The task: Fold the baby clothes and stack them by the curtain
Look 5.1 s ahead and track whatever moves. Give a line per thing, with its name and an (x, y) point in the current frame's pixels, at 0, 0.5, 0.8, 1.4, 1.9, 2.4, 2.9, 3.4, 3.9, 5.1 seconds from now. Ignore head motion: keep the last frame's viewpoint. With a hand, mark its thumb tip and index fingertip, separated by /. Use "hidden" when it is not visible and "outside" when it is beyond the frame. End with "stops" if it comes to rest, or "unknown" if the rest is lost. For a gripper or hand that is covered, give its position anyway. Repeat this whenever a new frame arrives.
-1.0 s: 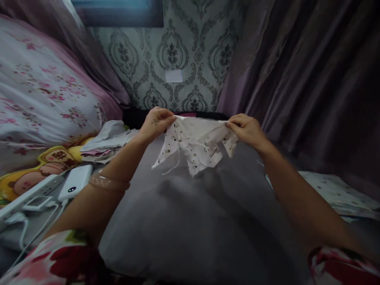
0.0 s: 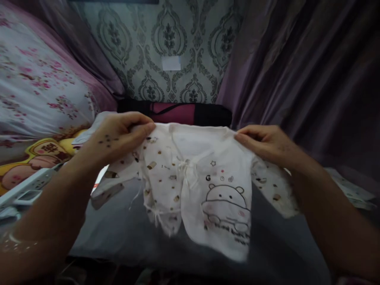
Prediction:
white baby wrap shirt with hippo print: (196, 184) (194, 190) (193, 176) (193, 162) (192, 161) (191, 158) (191, 159) (196, 159) stops
left hand: (154, 128)/(153, 130) (175, 156)/(173, 161) (177, 148)/(175, 152) (180, 140)/(179, 142) (183, 140)/(179, 140) (209, 154)/(208, 150) (210, 157)/(207, 152) (188, 142)/(186, 140) (153, 156)/(150, 155) (146, 146)/(142, 149)
right hand: (236, 137)/(232, 142) (212, 160)/(213, 163) (209, 153)/(212, 155) (208, 143)/(208, 144) (206, 140)/(207, 144) (236, 159)/(236, 159) (245, 158)/(242, 156) (218, 154)/(218, 149) (219, 153)/(218, 150) (172, 144)/(171, 145)

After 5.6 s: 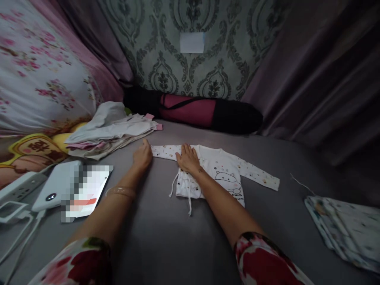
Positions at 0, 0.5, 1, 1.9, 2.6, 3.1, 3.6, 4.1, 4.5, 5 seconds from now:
left hand: (149, 146)/(148, 144) (170, 155)/(171, 155) (199, 199)/(193, 187) (197, 173)/(190, 180) (211, 202)/(215, 202) (190, 192)/(191, 182) (188, 191)/(191, 181) (176, 192)/(178, 188) (168, 202)/(172, 194) (179, 189)/(189, 178)
right hand: (177, 154)/(182, 146) (205, 155)/(201, 156) (206, 195)/(204, 187) (213, 181)/(211, 180) (211, 177)/(208, 179) (234, 180)/(230, 182) (240, 209)/(238, 194) (244, 210)/(239, 196) (246, 220)/(239, 207) (207, 158)/(204, 161)

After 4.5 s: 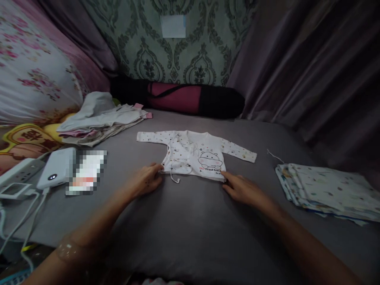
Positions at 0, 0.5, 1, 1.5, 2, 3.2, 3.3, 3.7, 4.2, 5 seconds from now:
left hand: (159, 176)/(163, 171) (168, 165)/(177, 156) (169, 162)/(172, 158) (167, 162)/(170, 159) (173, 166)/(177, 160) (164, 163)/(163, 165) (165, 161)/(164, 162) (180, 169)/(183, 161) (185, 169)/(186, 162) (193, 171)/(190, 172)
right hand: (225, 184)/(220, 176) (193, 139)/(192, 142) (190, 144)/(191, 144) (195, 137)/(194, 137) (175, 140)/(180, 133) (166, 149)/(170, 142) (173, 142)/(173, 139) (192, 140)/(194, 140) (195, 146)/(194, 143) (196, 160)/(194, 162)

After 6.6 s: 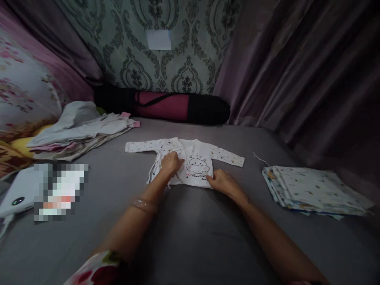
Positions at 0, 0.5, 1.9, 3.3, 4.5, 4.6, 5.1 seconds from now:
left hand: (183, 160)/(178, 161) (182, 158)/(179, 156) (189, 174)/(185, 161) (181, 168)/(165, 159) (185, 174)/(180, 162) stops
right hand: (207, 176)/(212, 182) (208, 180)/(214, 188) (188, 152)/(195, 145) (168, 143)/(171, 138) (206, 157)/(202, 153) (222, 151)/(218, 151) (241, 160)/(242, 158)

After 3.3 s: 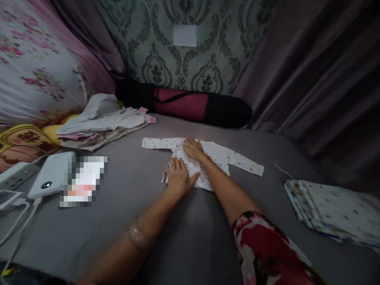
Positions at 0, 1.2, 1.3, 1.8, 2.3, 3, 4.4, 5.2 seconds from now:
left hand: (197, 172)/(181, 160) (201, 178)/(195, 165) (202, 178)/(196, 165) (203, 178)/(197, 166) (203, 178)/(196, 170) (226, 161)/(227, 154) (214, 146)/(209, 143) (205, 149)/(205, 143)
right hand: (184, 143)/(186, 138) (224, 163)/(219, 158) (242, 158)/(236, 157) (261, 169)/(261, 167) (255, 162)/(253, 161) (259, 150)/(255, 153) (237, 139)/(235, 142) (239, 144)/(234, 144)

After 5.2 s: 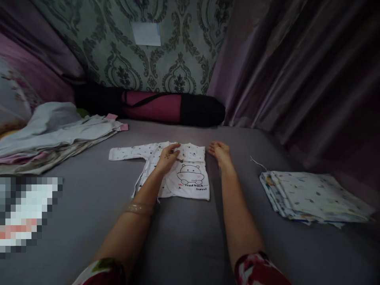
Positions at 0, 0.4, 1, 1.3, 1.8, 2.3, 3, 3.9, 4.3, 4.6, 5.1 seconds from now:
left hand: (180, 152)/(181, 146) (175, 152)/(177, 144) (172, 155)/(175, 147) (173, 153)/(172, 150) (134, 144)/(135, 144) (121, 152)/(119, 152) (112, 148)/(111, 148) (115, 144)/(114, 144) (116, 142)/(114, 142) (116, 137)/(114, 140) (113, 143)/(113, 136)
right hand: (214, 142)/(210, 142) (196, 152)/(192, 148) (192, 154)/(198, 148) (192, 154)/(199, 148) (168, 158)/(171, 150) (163, 154)/(167, 147) (149, 153)/(151, 151) (131, 183)/(131, 185) (170, 144)/(173, 150) (157, 149)/(155, 153) (141, 156)/(152, 145)

